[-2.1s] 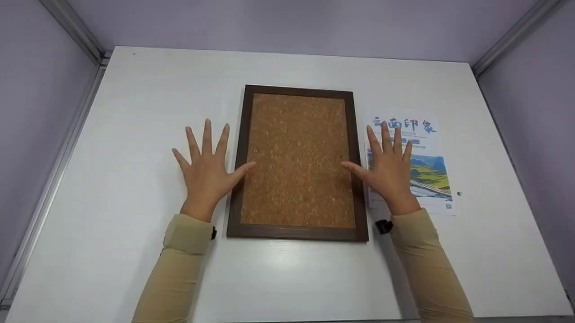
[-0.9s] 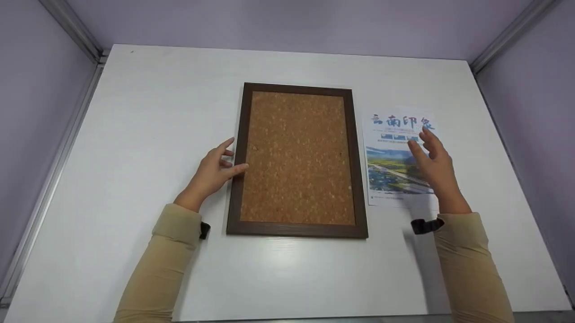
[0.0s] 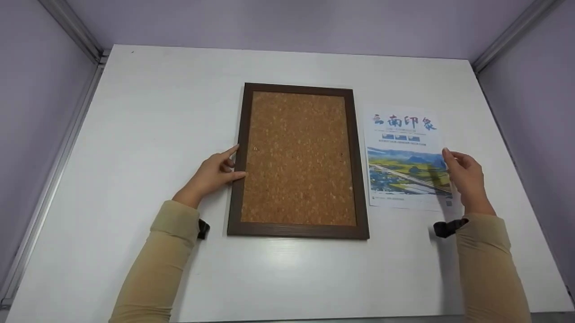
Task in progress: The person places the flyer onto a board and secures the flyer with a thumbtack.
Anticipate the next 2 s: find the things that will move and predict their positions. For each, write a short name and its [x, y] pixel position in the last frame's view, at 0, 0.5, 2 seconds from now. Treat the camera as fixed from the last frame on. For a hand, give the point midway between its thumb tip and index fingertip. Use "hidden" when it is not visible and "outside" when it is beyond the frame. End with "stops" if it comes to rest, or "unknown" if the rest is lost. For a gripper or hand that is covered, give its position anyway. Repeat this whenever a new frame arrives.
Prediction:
right hand: [445, 151] [439, 166] [444, 167]

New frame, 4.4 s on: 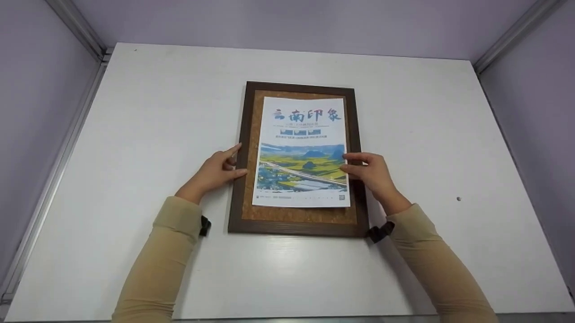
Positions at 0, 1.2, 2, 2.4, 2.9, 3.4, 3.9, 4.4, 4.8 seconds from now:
right hand: [342, 161] [340, 166] [369, 153] [395, 153] [432, 156] [455, 165] [459, 185] [460, 193] [459, 191]

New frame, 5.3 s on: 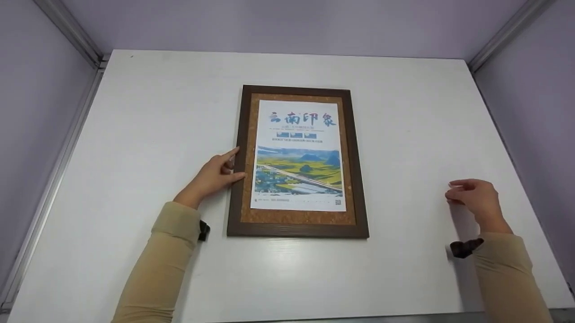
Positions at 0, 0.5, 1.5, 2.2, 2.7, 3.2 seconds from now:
small metal thumbtack: [447, 196] [434, 191] [400, 179] [370, 172] [349, 152] [326, 128]
left hand: [243, 160] [244, 160] [254, 158] [260, 164] stops
right hand: [445, 186] [434, 181] [403, 169] [374, 162] [350, 142] [330, 119]

